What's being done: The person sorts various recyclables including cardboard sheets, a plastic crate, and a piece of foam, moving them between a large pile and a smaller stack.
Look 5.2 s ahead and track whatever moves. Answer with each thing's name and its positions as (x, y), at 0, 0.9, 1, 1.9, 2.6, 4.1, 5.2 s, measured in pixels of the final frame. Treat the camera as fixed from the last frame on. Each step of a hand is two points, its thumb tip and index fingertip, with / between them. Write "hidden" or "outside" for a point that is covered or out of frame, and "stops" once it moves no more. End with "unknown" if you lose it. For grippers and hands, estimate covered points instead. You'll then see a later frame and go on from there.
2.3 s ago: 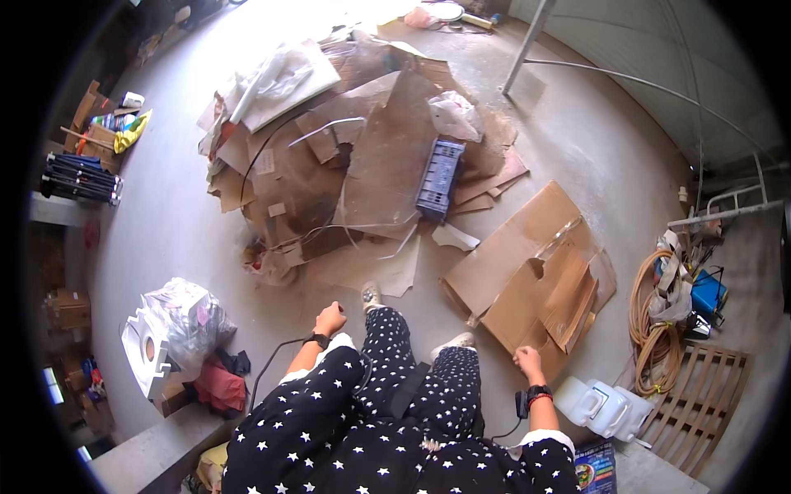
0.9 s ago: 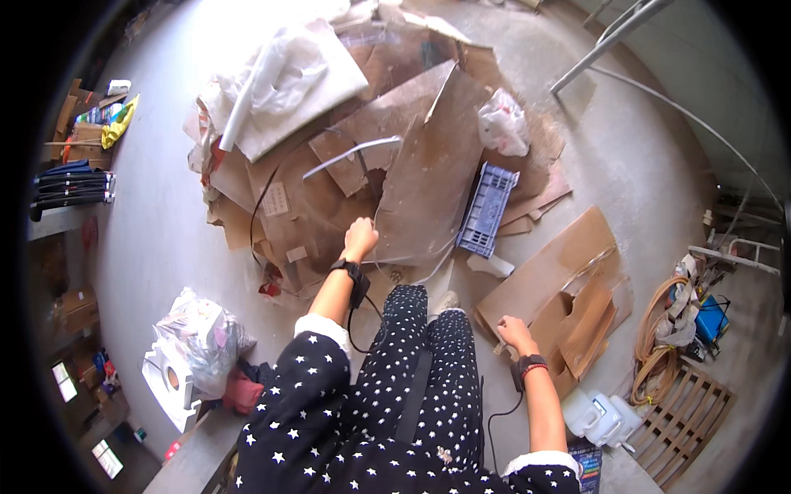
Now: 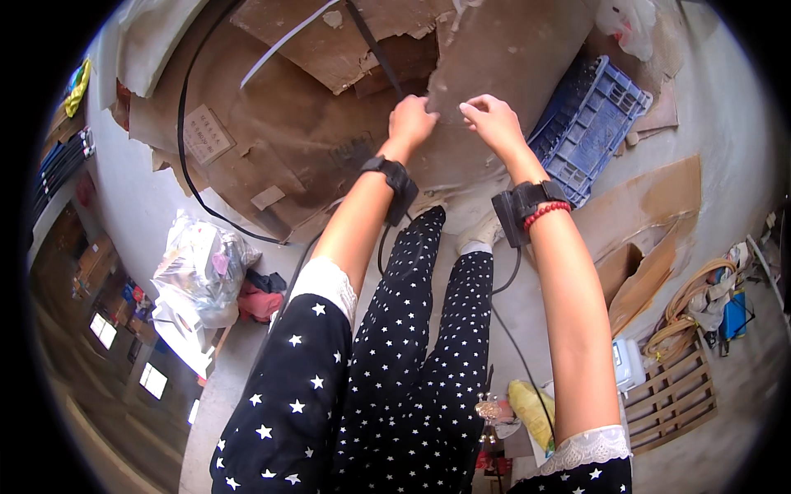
large taped cardboard sheet: (501, 68) (591, 104) (606, 109) (680, 299) (690, 307) (614, 277) (621, 265)
white packing strap: (287, 40) (608, 102) (632, 158) outside (669, 474) (656, 365) (628, 368)
left hand: (437, 116)/(428, 107) (580, 248)/(578, 245) (581, 275)/(580, 271) (600, 460)/(601, 458) (638, 442)/(638, 437) (604, 374)/(604, 370) (609, 369)/(599, 368)
right hand: (464, 106)/(467, 108) (613, 217)/(612, 221) (619, 247)/(616, 249) (626, 452)/(625, 447) (661, 422)/(663, 415) (635, 351)/(632, 351) (587, 392)/(583, 390)

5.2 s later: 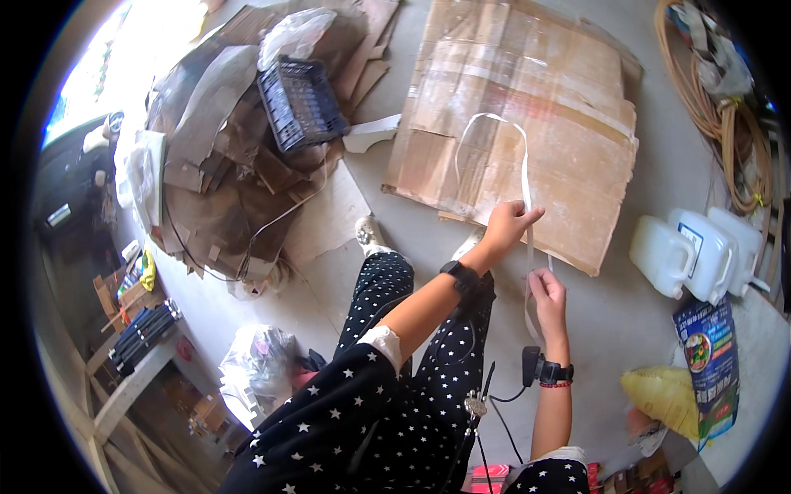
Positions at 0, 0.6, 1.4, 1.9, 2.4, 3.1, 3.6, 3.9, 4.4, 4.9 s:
white packing strap: (525, 167) (171, 195) (126, 419) (149, 430) (198, 428) (196, 439) (193, 430) (195, 420) (225, 441) (258, 421)
left hand: (539, 212)/(525, 225) (218, 236)/(240, 216) (209, 382)/(206, 353) (207, 358)/(204, 351) (208, 397)/(206, 396) (193, 424)/(190, 423) (190, 417)/(185, 415) (203, 418)/(206, 414) (241, 444)/(241, 442) (266, 428)/(271, 423)
right hand: (533, 276)/(525, 279) (232, 272)/(224, 270) (146, 398)/(139, 403) unknown

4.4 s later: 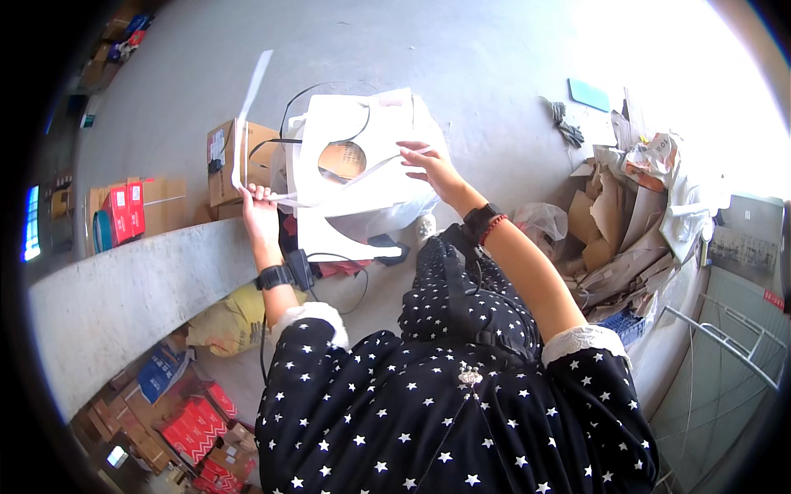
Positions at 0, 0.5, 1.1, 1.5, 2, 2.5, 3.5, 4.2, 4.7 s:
white packing strap: (303, 198) (308, 201) (341, 149) (386, 129) stops
left hand: (244, 188)/(258, 190) (268, 197)/(283, 203) (309, 163)/(298, 169) (510, 261)/(503, 249) (551, 276)/(546, 263) (556, 219)/(550, 208) (622, 213)/(616, 205) (660, 178)/(655, 176) (673, 190)/(666, 187)
right hand: (409, 151)/(402, 146) (482, 214)/(482, 215) (567, 277)/(565, 274) (572, 357)/(568, 357) (507, 404)/(504, 404) (571, 362)/(568, 360) (576, 331)/(573, 329) (661, 222)/(660, 233) (667, 211)/(666, 222)

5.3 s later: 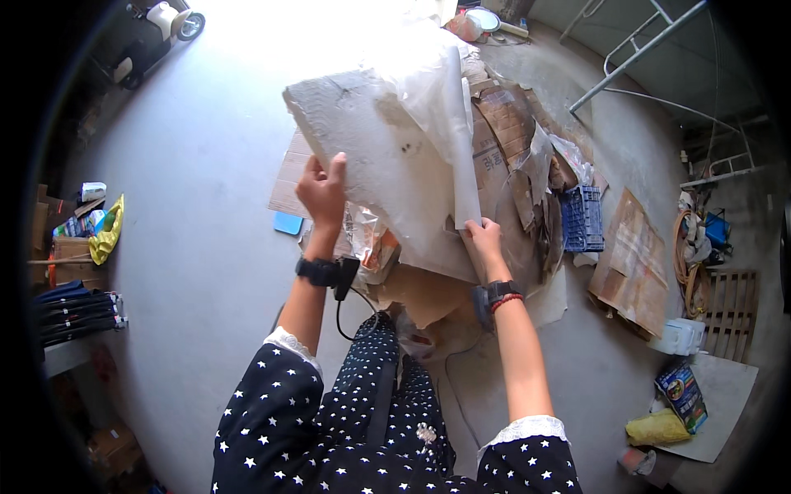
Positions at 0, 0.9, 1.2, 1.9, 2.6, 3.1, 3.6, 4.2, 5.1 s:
stained white foam sheet: (377, 161) (165, 313) (168, 280) (249, 320) (307, 482) outside outside outside outside
white roll of plastic film: (461, 148) (431, 183) (426, 156) (429, 168) stops
left hand: (339, 157)/(334, 159) (167, 370)/(167, 371) (169, 336)/(168, 340) (204, 368)/(207, 365) outside outside outside outside (426, 482)/(408, 482)
right hand: (468, 223)/(470, 228) (449, 264)/(451, 265) (431, 227)/(437, 228) (463, 302)/(467, 304) (402, 457)/(391, 449) outside outside (422, 428)/(423, 423) (580, 429)/(577, 429)

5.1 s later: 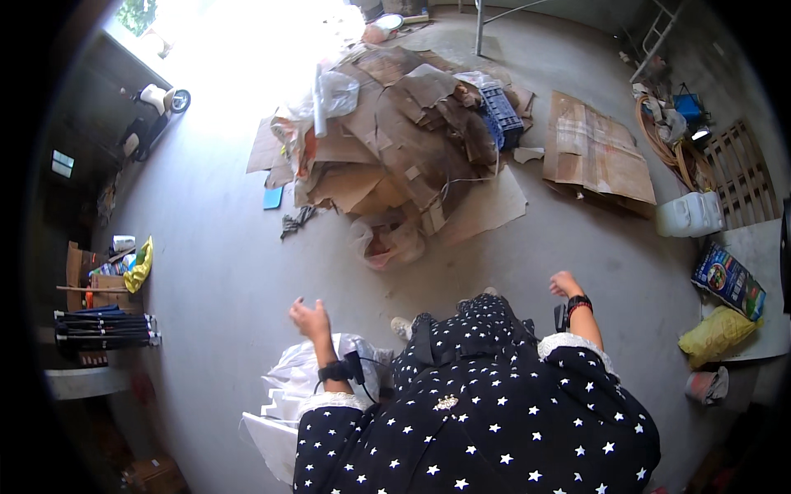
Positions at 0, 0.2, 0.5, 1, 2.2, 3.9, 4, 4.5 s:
blue plastic crate: (501, 117) (501, 117) (501, 117) (501, 117) (488, 122) (526, 204) (529, 212) (509, 280)
left hand: (319, 304)/(300, 301) (387, 267)/(370, 258) (420, 242)/(406, 235) (436, 150)/(424, 150) (509, 120)/(485, 118) (541, 196)/(524, 213) (544, 204)/(527, 222) (529, 274)/(513, 294)
right hand: (552, 278)/(551, 282) (583, 296)/(582, 299) (602, 306)/(599, 308) (602, 203)/(601, 206) (515, 131)/(514, 133) (562, 198)/(562, 198) (565, 205)/(564, 206) (555, 277)/(556, 274)

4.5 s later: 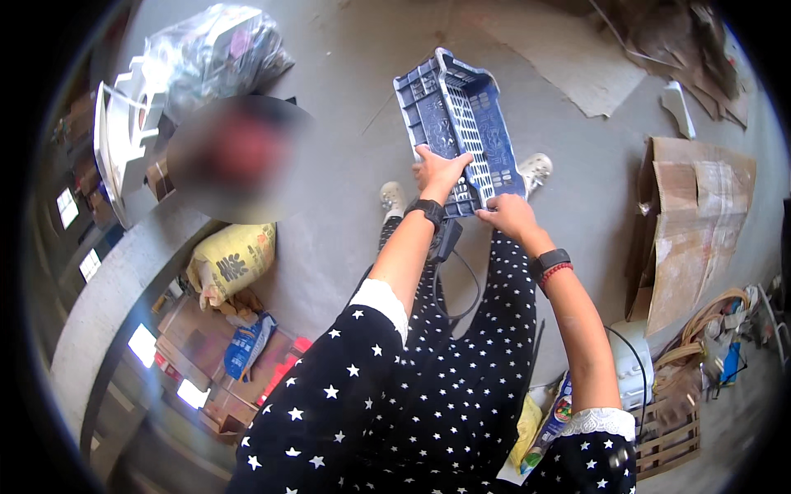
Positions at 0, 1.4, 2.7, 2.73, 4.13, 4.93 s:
blue plastic crate: (460, 130) (272, 190) (272, 190) (272, 190) hidden hidden
left hand: (467, 160)/(420, 148) (368, 216)/(368, 205) (676, 56)/(674, 57) (683, 57)/(681, 57) (673, 96)/(667, 88) unknown
right hand: (479, 214)/(490, 213) (453, 156)/(458, 156) (672, 156)/(666, 157) (674, 151)/(669, 151) (681, 138)/(677, 135) (777, 268)/(774, 265)

